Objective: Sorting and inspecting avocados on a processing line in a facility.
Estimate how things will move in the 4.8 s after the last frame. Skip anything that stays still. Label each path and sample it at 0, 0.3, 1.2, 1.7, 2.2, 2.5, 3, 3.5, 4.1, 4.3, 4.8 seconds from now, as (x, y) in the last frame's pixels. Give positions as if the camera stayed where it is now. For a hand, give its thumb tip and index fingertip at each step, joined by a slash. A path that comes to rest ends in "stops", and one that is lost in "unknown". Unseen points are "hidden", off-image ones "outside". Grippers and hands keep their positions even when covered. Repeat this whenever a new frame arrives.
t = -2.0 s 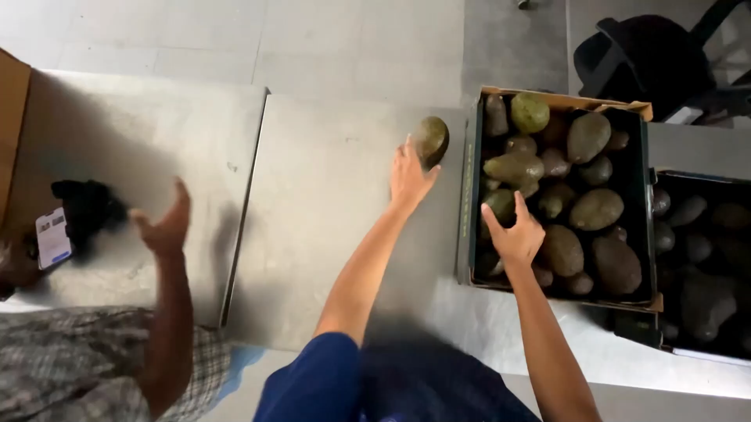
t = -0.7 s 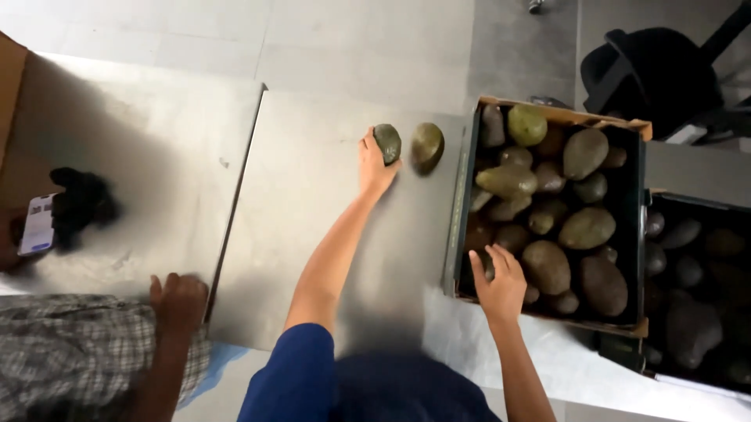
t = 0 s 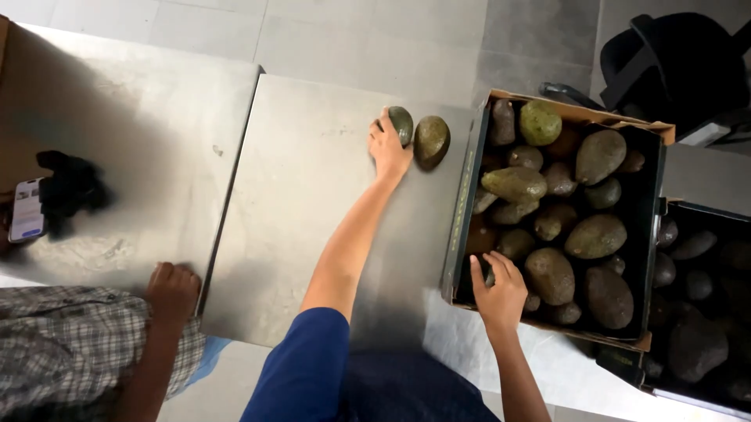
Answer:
pear-shaped olive avocado: (514, 184) (514, 184) (512, 181) (500, 175) (354, 126) (356, 127) (359, 129) (357, 136) stops
oval brown avocado: (550, 275) (550, 275) (550, 275) (550, 275) (550, 275) (550, 275) (550, 275) (550, 275) (550, 275) (537, 270) (517, 259)
left hand: (410, 146)/(382, 107) (412, 153)/(381, 109) (500, 200)/(518, 161) (498, 198)/(494, 155) (371, 137)/(338, 121) (373, 136)/(341, 126) (377, 143)/(339, 123) (470, 193)/(470, 172) (506, 278)/(531, 241) (500, 279)/(510, 254) (480, 260)/(481, 234)
right hand: (474, 258)/(487, 255) (474, 259)/(486, 259) (471, 259)/(480, 263) (473, 258)/(482, 263) (477, 258)/(485, 262) (478, 256)/(486, 260) (479, 258)/(487, 262) (489, 260)/(495, 266) (530, 270)/(561, 262) (516, 273)/(563, 251) (501, 244)/(536, 231)

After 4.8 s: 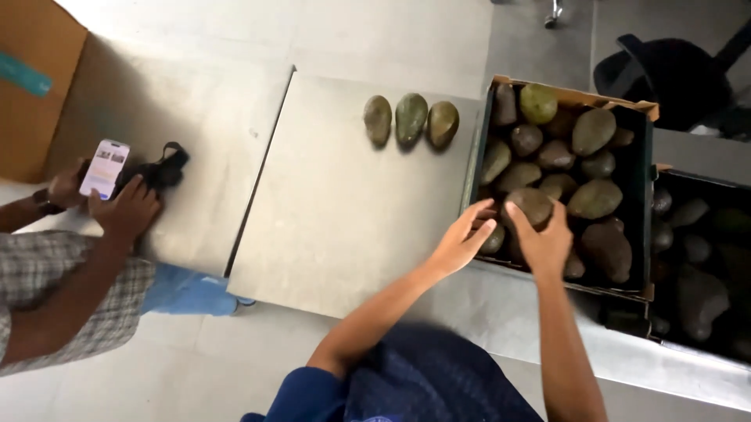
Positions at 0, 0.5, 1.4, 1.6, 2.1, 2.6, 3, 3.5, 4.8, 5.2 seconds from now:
oval brown avocado: (528, 209) (356, 148) (349, 110) stops
bright green avocado: (537, 103) (537, 103) (537, 103) (537, 103) (537, 103) (537, 103) (533, 91) (555, 93) (308, 120) (312, 100)
left hand: (492, 224)/(492, 202) (376, 156)/(347, 147) (361, 136)/(329, 112) (332, 155)/(295, 142) (420, 176)/(387, 152) (475, 212)/(480, 186) (475, 211)/(484, 187) (478, 213)/(489, 189) (329, 133)/(296, 113) (331, 114)/(299, 95)
right hand: (512, 206)/(544, 197) (406, 212)/(428, 184) (469, 228)/(481, 217) (467, 226)/(480, 215) (461, 228)/(480, 213) (525, 162)/(538, 153) (521, 110)/(550, 80) (534, 110)/(575, 82) (467, 223)/(487, 209) (469, 225)/(480, 220)

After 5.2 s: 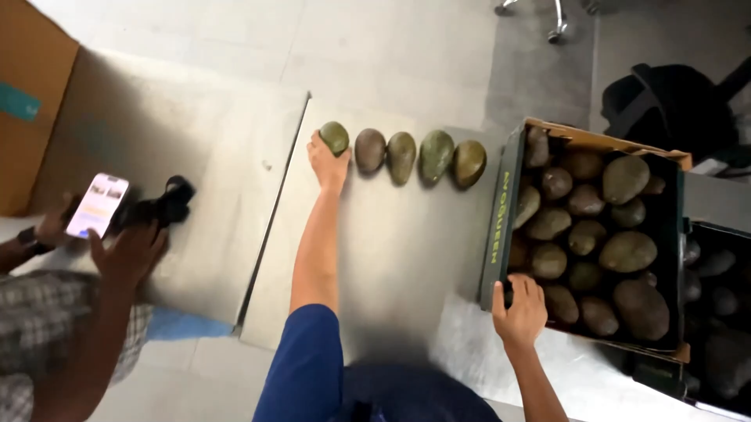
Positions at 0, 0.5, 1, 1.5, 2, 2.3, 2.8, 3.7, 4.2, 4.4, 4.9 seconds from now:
bright green avocado: (333, 138) (330, 138) (339, 144) (338, 136) (357, 152) stops
large gray-green avocado: (625, 178) (625, 178) (625, 178) (625, 178) (625, 178) (620, 175) (621, 170) (324, 166) (320, 149) (323, 151) (312, 148)
left hand: (349, 149)/(317, 130) (346, 154)/(310, 130) (350, 156)/(320, 136) (344, 160)/(317, 127) (588, 184)/(596, 155) (621, 200)/(600, 158) (617, 191)/(586, 153) (340, 177)/(303, 158) (337, 163)/(301, 141) (338, 165)/(301, 141) (350, 204)/(316, 184)
right hand: (500, 283)/(511, 277) (499, 280)/(508, 278) (496, 282)/(506, 280) (497, 275)/(505, 274) (578, 298)/(587, 293) (583, 309)/(585, 309) (578, 312)/(578, 312) (570, 296)/(569, 301) (570, 310)/(565, 317) (575, 314)/(567, 316) (564, 299)/(563, 304)

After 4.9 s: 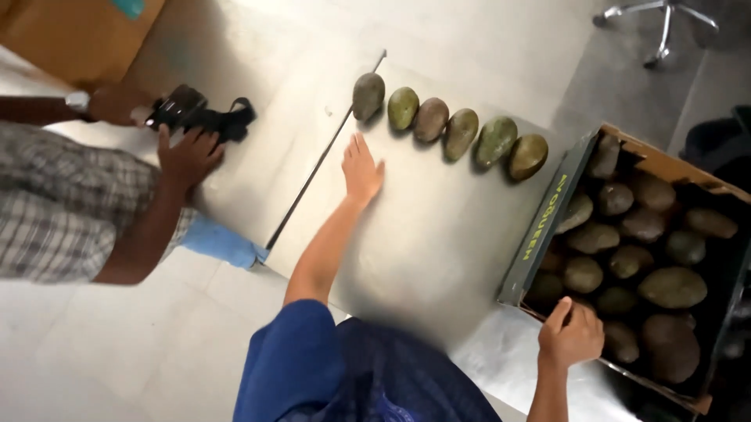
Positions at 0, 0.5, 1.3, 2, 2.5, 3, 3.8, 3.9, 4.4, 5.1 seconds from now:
elongated dull green avocado: (575, 212) (575, 212) (575, 212) (554, 196) (571, 209) (512, 180) (373, 135) (374, 134) (374, 131) (368, 145)
left hand: (384, 162)/(357, 133) (382, 197)/(362, 170) (547, 257)/(552, 240) (543, 200)/(561, 182) (544, 231)/(580, 192) (511, 212)/(507, 152) (377, 160)/(370, 116) (378, 158)/(370, 115) (387, 146)/(368, 110) (379, 110)/(358, 80)
right hand: (568, 298)/(566, 305) (544, 293)/(549, 299) (590, 319)/(595, 313) (598, 321)/(600, 316) (600, 323)/(597, 319) (607, 326)/(602, 327) (610, 337)/(606, 337) stops

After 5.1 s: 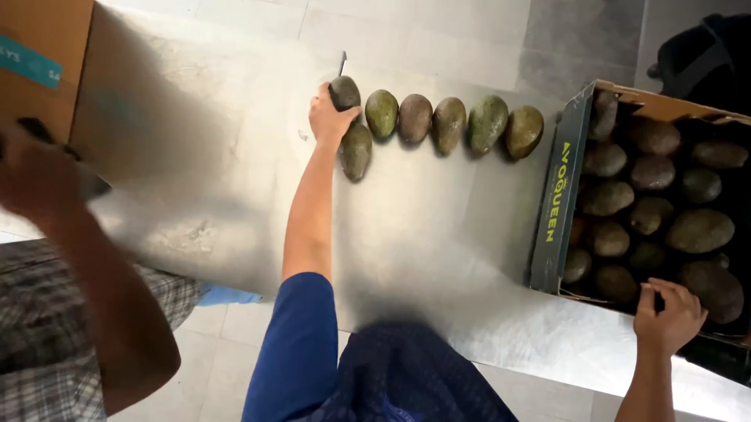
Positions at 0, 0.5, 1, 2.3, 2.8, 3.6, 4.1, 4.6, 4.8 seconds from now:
large gray-green avocado: (344, 96) (351, 94) (354, 77) stops
elongated dull green avocado: (356, 151) (356, 151) (352, 144) (316, 86) (308, 88) (319, 70) stops
dark green Avoqueen cardboard box: (654, 212) (654, 212) (654, 212) (654, 212) (654, 212) (654, 212) (656, 196) (645, 231) (669, 230)
left hand: (358, 110)/(326, 83) (365, 110)/(328, 83) (368, 156)/(336, 144) (332, 109)/(298, 78) (324, 112)/(280, 74) (603, 248)/(613, 227) (585, 269)/(593, 239) (603, 294)/(602, 263) (644, 211)/(644, 196)
right hand: (651, 293)/(648, 291) (654, 294)/(647, 293) (656, 298)/(651, 299) (657, 300)/(649, 295) (650, 282)/(645, 283) (614, 295)/(636, 278) (612, 308)/(616, 304) (602, 351)/(604, 341) (608, 344)/(622, 337)

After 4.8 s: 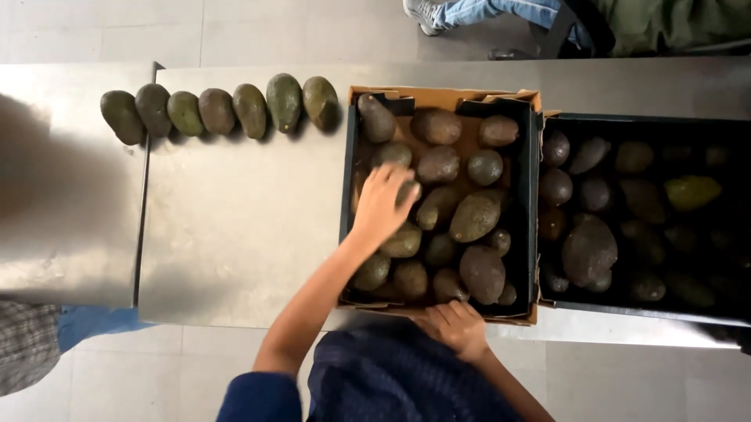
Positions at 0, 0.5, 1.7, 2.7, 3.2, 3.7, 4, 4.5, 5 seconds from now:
reddish-brown avocado: (437, 125) (444, 126) (288, 225) (312, 149) (310, 145) (301, 154) stops
dark gray-brown tapered avocado: (375, 118) (375, 118) (375, 118) (375, 118) (375, 118) (375, 118) (377, 102) (376, 104) (265, 149)
left hand: (415, 189)/(410, 176) (456, 146)/(445, 106) (270, 197)/(298, 197) (341, 154)/(302, 141) (339, 152)/(296, 136) (351, 148)/(329, 114) (394, 133)/(400, 121) (405, 126)/(416, 113) (294, 147)/(252, 132)
right hand: (421, 319)/(429, 311) (413, 314)/(433, 315) (410, 312)/(428, 307) (407, 307)/(436, 305) (401, 311)/(430, 310) (399, 308)/(419, 303) (403, 308)/(423, 304) (405, 304)/(426, 304) (411, 302)/(433, 305)

